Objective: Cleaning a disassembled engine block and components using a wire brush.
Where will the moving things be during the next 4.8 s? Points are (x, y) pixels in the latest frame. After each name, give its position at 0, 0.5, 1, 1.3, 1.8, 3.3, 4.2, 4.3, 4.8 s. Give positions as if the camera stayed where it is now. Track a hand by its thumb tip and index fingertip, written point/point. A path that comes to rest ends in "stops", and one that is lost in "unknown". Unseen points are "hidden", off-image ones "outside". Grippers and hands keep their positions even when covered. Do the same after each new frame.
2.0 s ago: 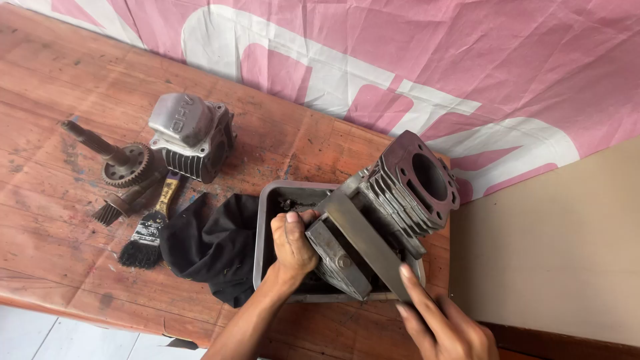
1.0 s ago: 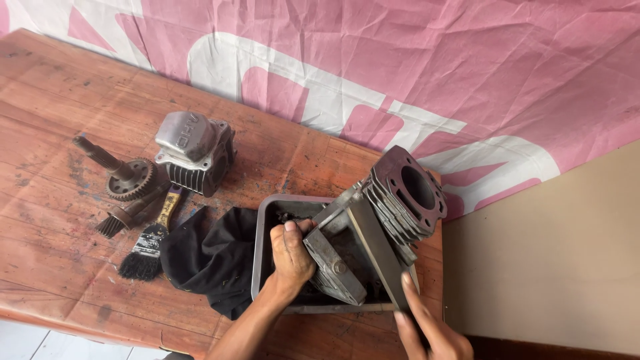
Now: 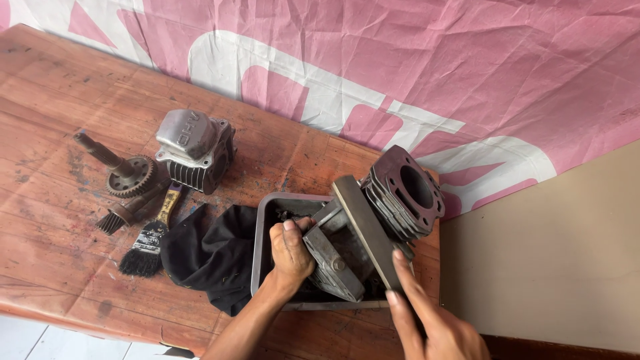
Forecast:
long flat metal file: (371, 239) (368, 229) (360, 227) (339, 204) (373, 244) (375, 268) (396, 299) (400, 306) (373, 241)
left hand: (292, 221)/(319, 228) (291, 221)/(316, 231) (292, 221)/(312, 219) (291, 222)/(317, 238) (291, 222)/(315, 241) (288, 220)/(314, 227) stops
right hand: (399, 303)/(400, 261) (399, 283)/(397, 237) (388, 291)/(390, 242) (362, 259)/(364, 216) (386, 307)/(396, 270) (390, 334)/(398, 297) (401, 351)/(414, 313) (402, 353)/(416, 315) (386, 305)/(394, 267)

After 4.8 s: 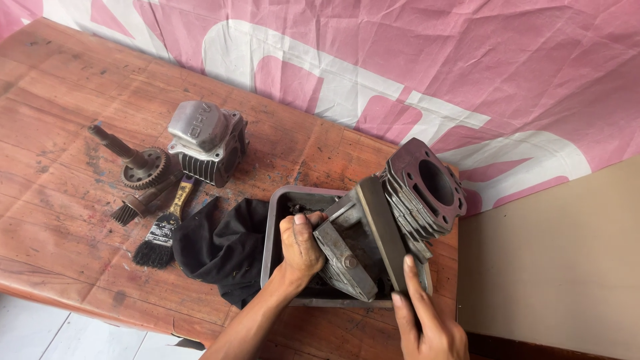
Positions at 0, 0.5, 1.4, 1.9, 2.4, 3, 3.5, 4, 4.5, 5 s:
long flat metal file: (387, 238) (375, 224) (393, 269) (389, 249) (400, 283) (399, 254) (389, 255) (357, 237) (359, 245) (359, 254)
left hand: (303, 216)/(329, 225) (300, 216)/(326, 233) (299, 216)/(328, 226) (302, 217)/(328, 219) (301, 216)/(329, 221) (303, 215)/(330, 222) (302, 215)/(330, 224) (303, 218)/(332, 228) (300, 220)/(330, 226) (301, 223)/(327, 240)
right hand: (400, 304)/(409, 265) (385, 286)/(395, 249) (404, 334)/(414, 299) (401, 313)/(410, 276) (415, 342)/(423, 309) (417, 308)/(429, 275) (415, 313)/(423, 277) (386, 296)/(387, 256) (391, 303)/(391, 263) (391, 312)/(394, 272)

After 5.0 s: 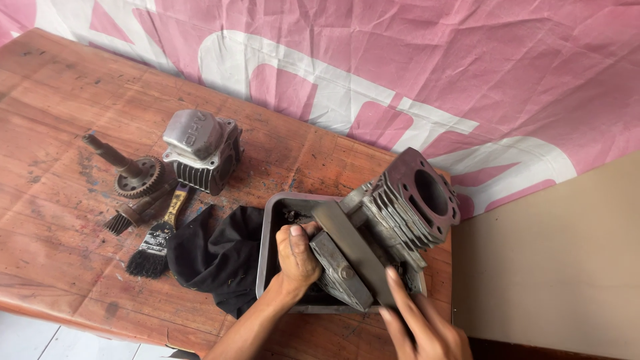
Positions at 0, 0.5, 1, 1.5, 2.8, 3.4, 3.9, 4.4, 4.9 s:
long flat metal file: (357, 257) (365, 249) (371, 256) (374, 271) (335, 218) (369, 215) (386, 241) (373, 234) (376, 267)
left hand: (300, 226)/(326, 243) (298, 222)/(325, 234) (299, 222)/(327, 230) (299, 224)/(327, 232) (294, 217)/(320, 210) (298, 221)/(323, 224) (300, 220)/(327, 229) (298, 218)/(325, 227) (297, 216)/(322, 232)
right hand: (388, 314)/(391, 275) (393, 303)/(396, 264) (399, 312)/(402, 274) (409, 322)/(406, 291) (369, 273)/(364, 230) (388, 278)/(404, 238) (397, 300)/(417, 265) (389, 285)/(402, 250) (401, 319)/(409, 285)

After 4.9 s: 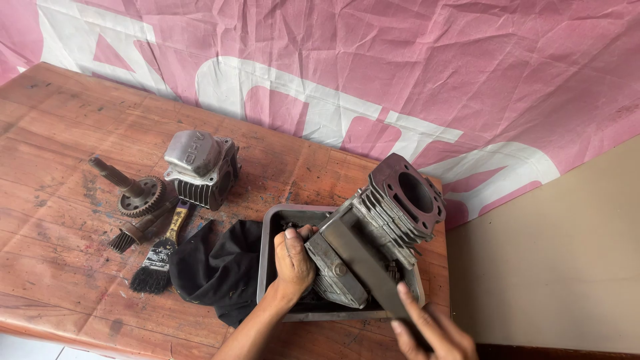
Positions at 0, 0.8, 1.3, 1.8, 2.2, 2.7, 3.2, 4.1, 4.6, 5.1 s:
long flat metal file: (371, 276) (388, 260) (377, 266) (367, 275) (386, 260) (378, 264) (364, 268) (366, 273) (367, 273) (388, 260)
right hand: (397, 326)/(402, 291) (412, 311)/(418, 274) (406, 322)/(411, 284) (396, 327)/(399, 292) (410, 313)/(418, 274) (402, 316)/(409, 275) (392, 320)/(396, 280) (392, 324)/(399, 290) (396, 322)/(401, 287) (410, 312)/(418, 273)

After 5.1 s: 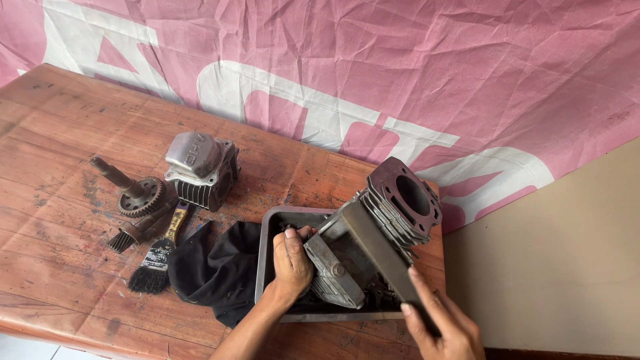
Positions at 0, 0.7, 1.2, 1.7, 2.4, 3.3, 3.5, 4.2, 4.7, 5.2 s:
long flat metal file: (386, 260) (372, 266) (373, 266) (376, 268) (367, 274) (380, 263) (380, 263) (368, 273) (436, 297) (393, 282)
right hand: (408, 313)/(416, 274) (397, 317)/(403, 281) (402, 318)/(407, 283) (404, 317)/(409, 284) (398, 322)/(402, 289) (404, 316)/(412, 277) (406, 315)/(412, 276) (401, 324)/(403, 287) (454, 354)/(458, 311) (419, 330)/(420, 297)

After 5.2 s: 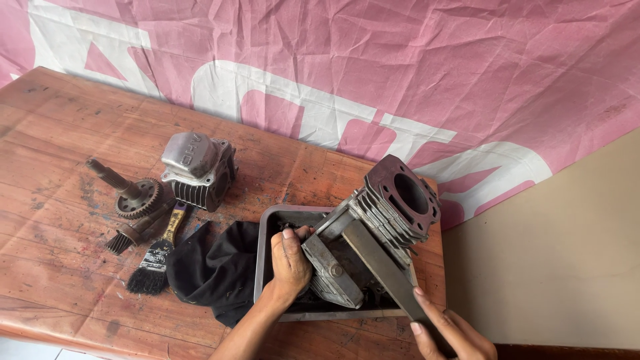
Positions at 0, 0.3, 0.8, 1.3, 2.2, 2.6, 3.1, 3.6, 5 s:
long flat metal file: (392, 281) (387, 281) (391, 283) (417, 302) (406, 292) (400, 290) (399, 291) (400, 287) (408, 296)
left hand: (290, 230)/(315, 245) (290, 228)/(317, 247) (288, 229)/(316, 242) (290, 229)/(318, 241) (291, 231)/(318, 241) (291, 231)/(318, 241) (289, 231)/(318, 234) (294, 224)/(318, 224) (367, 284)/(315, 235)
right hand: (419, 329)/(420, 295) (418, 332)/(415, 298) (420, 334)/(420, 298) (462, 348)/(448, 321) (429, 338)/(433, 304) (425, 341)/(427, 301) (424, 334)/(436, 310) (431, 326)/(430, 306) (432, 339)/(435, 313)

